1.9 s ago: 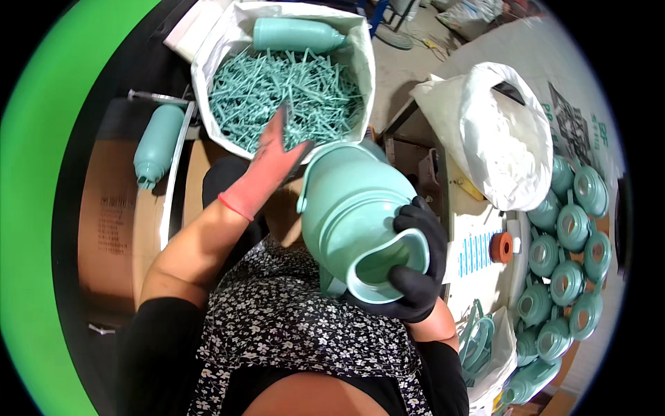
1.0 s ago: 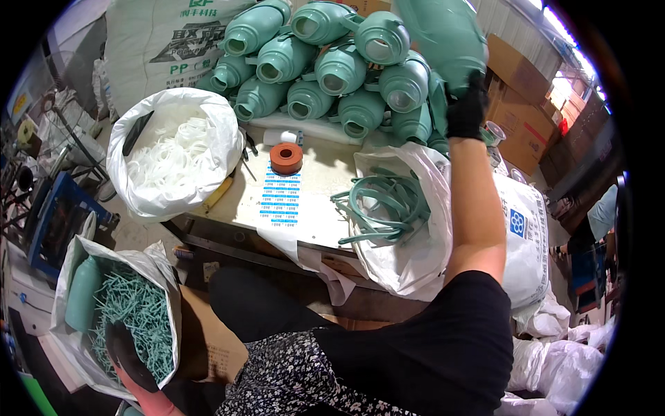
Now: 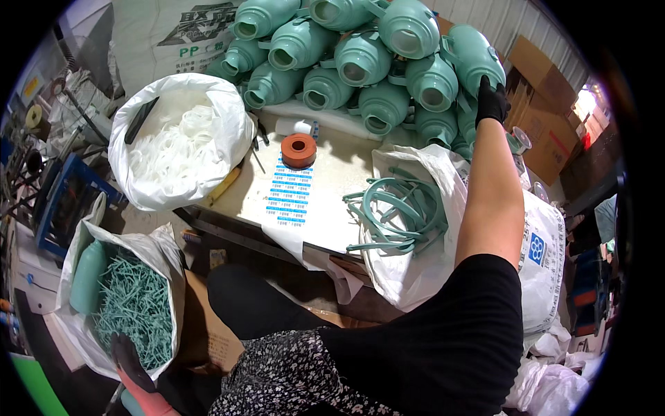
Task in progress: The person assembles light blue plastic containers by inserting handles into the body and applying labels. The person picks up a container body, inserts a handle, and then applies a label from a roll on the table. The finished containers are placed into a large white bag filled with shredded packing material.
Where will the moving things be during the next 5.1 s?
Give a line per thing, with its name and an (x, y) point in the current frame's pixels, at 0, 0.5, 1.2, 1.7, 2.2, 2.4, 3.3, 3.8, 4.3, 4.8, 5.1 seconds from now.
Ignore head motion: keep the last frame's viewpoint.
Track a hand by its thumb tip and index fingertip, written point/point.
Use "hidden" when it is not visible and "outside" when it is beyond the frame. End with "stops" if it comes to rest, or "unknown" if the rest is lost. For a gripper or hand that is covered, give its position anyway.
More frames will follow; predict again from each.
light blue plastic jug body: (131, 404) (131, 404) outside (126, 367) (195, 351) (203, 348) (89, 324) (93, 352) (181, 358) (198, 351) (199, 340)
white plastic ring: hidden hidden hidden hidden hidden hidden hidden hidden hidden (177, 224) (200, 340)
left hand: (114, 350)/(112, 336) (148, 409)/(146, 401) outside outside (208, 364)/(161, 346) (220, 360)/(170, 344) (72, 347)/(58, 344) (89, 390)/(83, 394) (171, 385)/(152, 383) (191, 364)/(160, 342) (227, 353)/(192, 315)
right hand: (481, 75)/(497, 85) (229, 248)/(215, 234) (211, 313)/(197, 300) (165, 369)/(143, 358) (213, 380)/(191, 369) (225, 377)/(204, 365) (210, 312)/(208, 305) (283, 260)/(275, 247) (201, 154)/(200, 154) (185, 242)/(181, 230) (220, 350)/(205, 347)

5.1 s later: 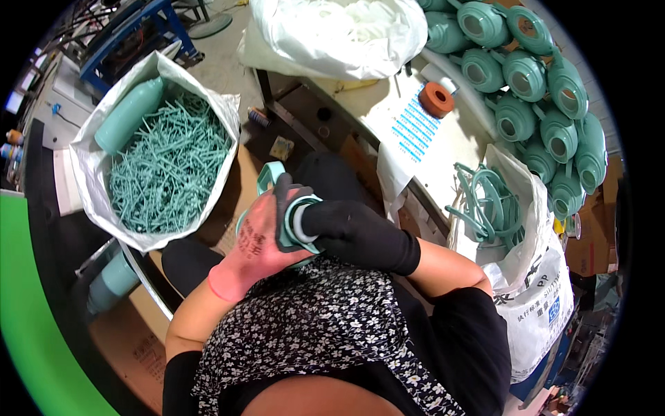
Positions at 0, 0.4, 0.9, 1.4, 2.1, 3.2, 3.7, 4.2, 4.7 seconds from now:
light blue plastic jug body: (275, 220) (278, 232) (285, 229) (271, 235) (250, 195) (233, 171) (237, 241) (224, 238) (224, 264)
light blue curved handle: hidden hidden hidden hidden hidden hidden hidden (485, 144) (191, 77)
small blue and white label: hidden hidden hidden (406, 148) (359, 141) hidden hidden hidden hidden
left hand: (317, 249)/(305, 187) (323, 271)/(325, 218) (320, 277)/(333, 227) (238, 221)/(234, 208) (172, 168)/(163, 151) (162, 273)/(115, 256) (190, 245)/(149, 214) (189, 254)/(140, 220) (242, 329)/(151, 296)
right hand: (319, 242)/(306, 232) (333, 260)/(328, 255) (334, 264)/(333, 260) (396, 160)/(401, 148) (374, 143)/(374, 102) (293, 185)/(296, 142) (326, 220)/(314, 200) (467, 186)/(467, 184) (260, 106)/(243, 96)

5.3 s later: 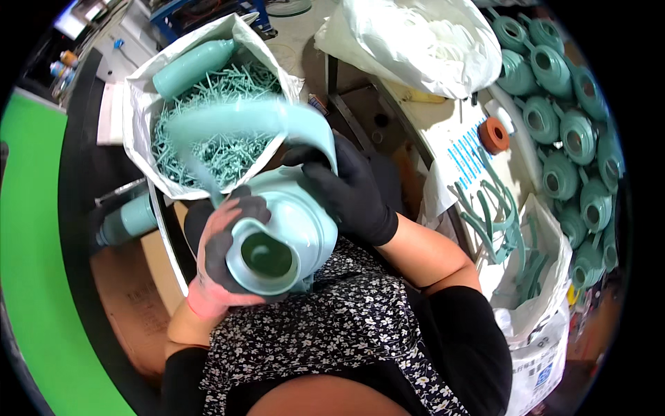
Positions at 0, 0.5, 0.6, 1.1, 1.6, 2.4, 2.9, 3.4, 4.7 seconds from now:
light blue plastic jug body: (283, 229) (236, 248) (247, 243) (178, 273) (324, 182) hidden hidden hidden hidden
light blue curved handle: (255, 116) (261, 104) (267, 102) (287, 98) (248, 190) hidden hidden hidden hidden
left hand: (283, 301)/(241, 218) (250, 185)/(265, 170) (255, 181)/(263, 164) (263, 158)/(237, 123) (236, 188)/(231, 170) (221, 152)/(225, 131) (200, 183)/(200, 164) (177, 193)/(182, 175) (191, 261)/(194, 258)
right hand: (304, 168)/(293, 151) (338, 154)/(321, 156) (341, 154)/(325, 150) (316, 257)/(325, 194) (369, 180)/(388, 121) unknown

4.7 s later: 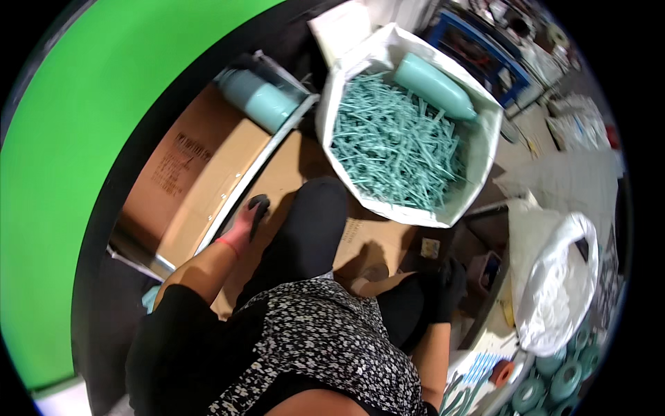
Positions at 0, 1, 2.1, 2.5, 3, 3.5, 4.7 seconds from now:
light blue plastic jug body: (258, 100) (254, 101) (376, 217) (431, 260) (429, 219) (440, 141) (391, 288)
left hand: (264, 200)/(267, 199) (286, 123)/(277, 112) (311, 221)/(319, 196) (341, 233)/(365, 217) (334, 172)/(352, 167) (428, 171)/(454, 125) (365, 298)/(397, 238)
right hand: (445, 268)/(452, 259) (438, 262)/(443, 255) (472, 271)/(481, 250) (492, 339)/(497, 320) (482, 308)/(485, 292) (406, 188)/(421, 169) (530, 300)/(533, 304)

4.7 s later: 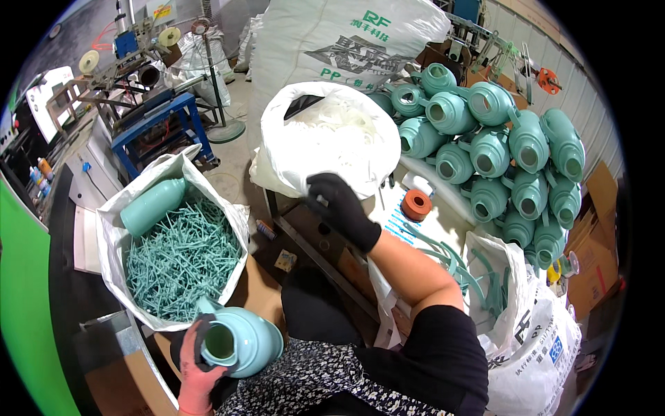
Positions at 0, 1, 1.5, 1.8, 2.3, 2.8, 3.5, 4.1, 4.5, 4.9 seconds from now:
light blue plastic jug body: (241, 341) (246, 339) (248, 334) (270, 334) (266, 331) (240, 321) (214, 316) (230, 315) (203, 297) (224, 286)
small blue and white label: hidden hidden hidden hidden hidden (393, 253) (364, 260) (235, 275) (181, 265) (188, 311)
left hand: (230, 367)/(200, 324) (299, 351)/(287, 312) (310, 358)/(309, 322) (216, 301)/(208, 295) (208, 301)/(215, 302) (183, 302)/(176, 293) (150, 263)/(151, 253) (198, 246)/(192, 234) (129, 257)/(126, 244) (159, 334)/(148, 319)
right hand: (305, 200)/(313, 194) (307, 344)/(301, 343) (313, 346)/(309, 346) (329, 359)/(326, 355) (413, 265)/(413, 260) (395, 265)/(400, 254) (371, 262)/(367, 255) (233, 276)/(223, 238) (292, 296)/(281, 280) (314, 249)/(308, 231)

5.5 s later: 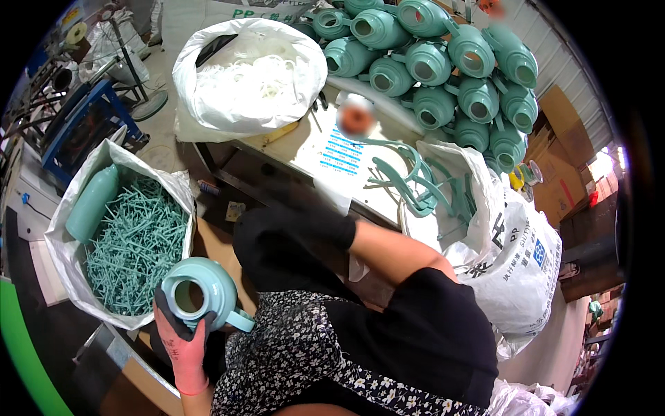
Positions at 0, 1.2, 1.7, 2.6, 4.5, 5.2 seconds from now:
light blue plastic jug body: (199, 294) (183, 319) (190, 328) (209, 309) (220, 272) (542, 97)
light blue curved handle: (405, 156) (266, 288) (100, 186) (130, 216) (180, 293) hidden
left hand: (209, 317)/(158, 289) (170, 347)/(139, 335) (202, 368)/(172, 361) (172, 330)/(137, 299) (165, 304)/(160, 292) (164, 245)/(163, 224)
right hand: (277, 206)/(270, 179) (287, 301)/(277, 294) (178, 219)/(166, 233) (196, 270)/(192, 270) (281, 266)/(267, 216) (526, 130)/(540, 121)

